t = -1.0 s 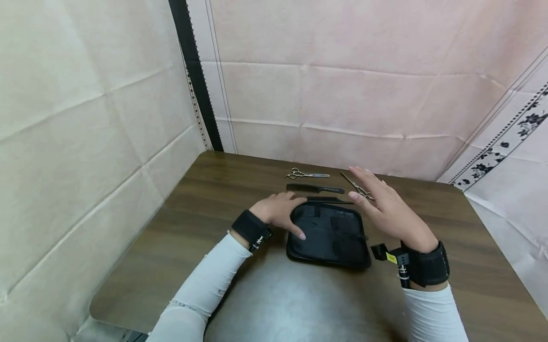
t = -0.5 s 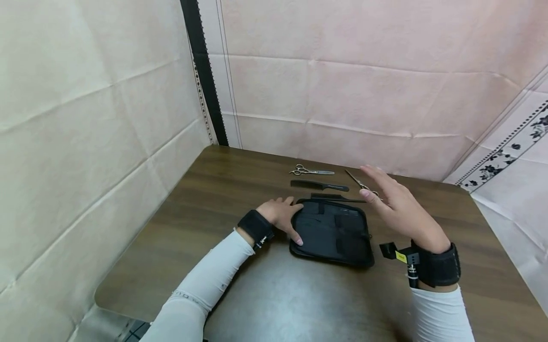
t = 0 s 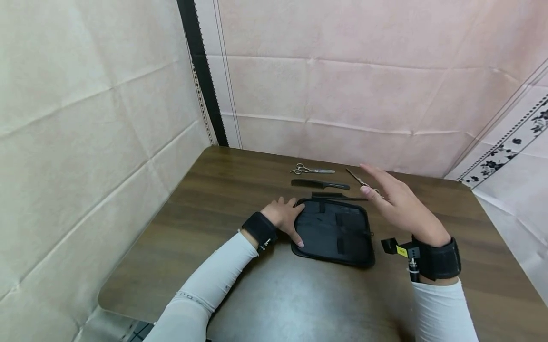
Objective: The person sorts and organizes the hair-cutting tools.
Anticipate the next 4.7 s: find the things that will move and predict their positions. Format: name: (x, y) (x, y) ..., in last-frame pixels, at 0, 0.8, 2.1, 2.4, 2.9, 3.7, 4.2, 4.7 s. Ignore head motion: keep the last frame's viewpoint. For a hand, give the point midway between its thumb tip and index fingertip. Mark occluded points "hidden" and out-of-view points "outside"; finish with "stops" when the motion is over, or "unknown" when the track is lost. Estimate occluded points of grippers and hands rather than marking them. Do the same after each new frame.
silver pointed cutting scissors: (360, 181) (360, 181) (363, 182) (363, 182) (366, 186) (374, 193) (377, 194) (382, 197)
right hand: (358, 177) (371, 186) (372, 193) (372, 194) (376, 198) (385, 207) (388, 209) (394, 215)

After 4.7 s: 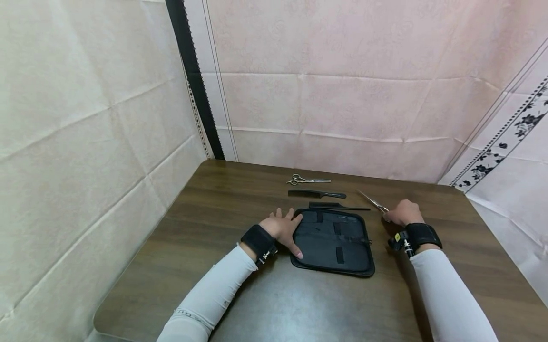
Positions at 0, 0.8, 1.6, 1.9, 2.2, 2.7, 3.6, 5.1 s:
silver pointed cutting scissors: (376, 203) (379, 210) (388, 207) (385, 209) (385, 215) (384, 223) (382, 232) (371, 231)
right hand: (390, 220) (393, 226) (403, 222) (403, 222) (403, 224) (406, 229) (402, 234) (392, 234)

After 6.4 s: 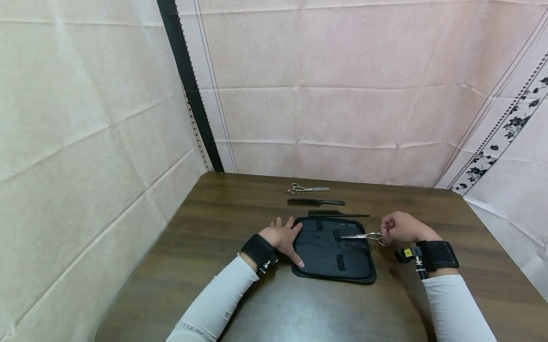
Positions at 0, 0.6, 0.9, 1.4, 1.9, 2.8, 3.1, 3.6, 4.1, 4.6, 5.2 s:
silver pointed cutting scissors: (364, 236) (361, 236) (360, 236) (357, 236) (355, 236) (351, 236) (350, 236) (348, 235) stops
right hand: (382, 239) (379, 240) (378, 241) (375, 241) (372, 242) (369, 241) (368, 240) (366, 239) (365, 238) (362, 238) (360, 238)

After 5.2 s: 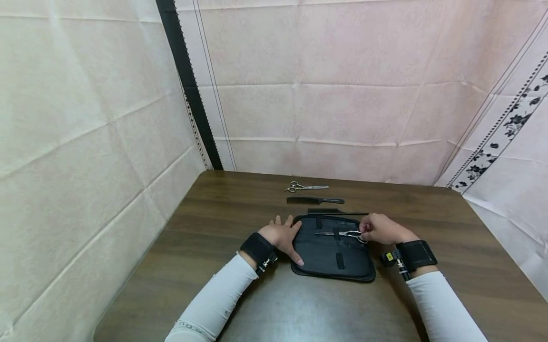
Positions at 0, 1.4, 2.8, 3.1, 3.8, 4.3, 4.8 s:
silver pointed cutting scissors: (344, 234) (343, 234) (333, 232) stops
right hand: (359, 236) (357, 236) (346, 236) (345, 235) (347, 236) stops

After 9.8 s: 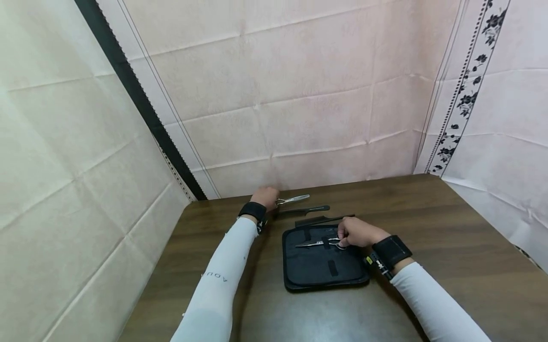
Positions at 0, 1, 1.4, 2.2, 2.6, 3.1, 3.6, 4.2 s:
silver thinning scissors: (289, 200) (287, 224) (285, 232) (281, 235) (280, 235) (280, 235) (284, 235) (286, 235)
left hand: (273, 203) (269, 223) (268, 230) (259, 236) (260, 237) (261, 237) (264, 238) (267, 236)

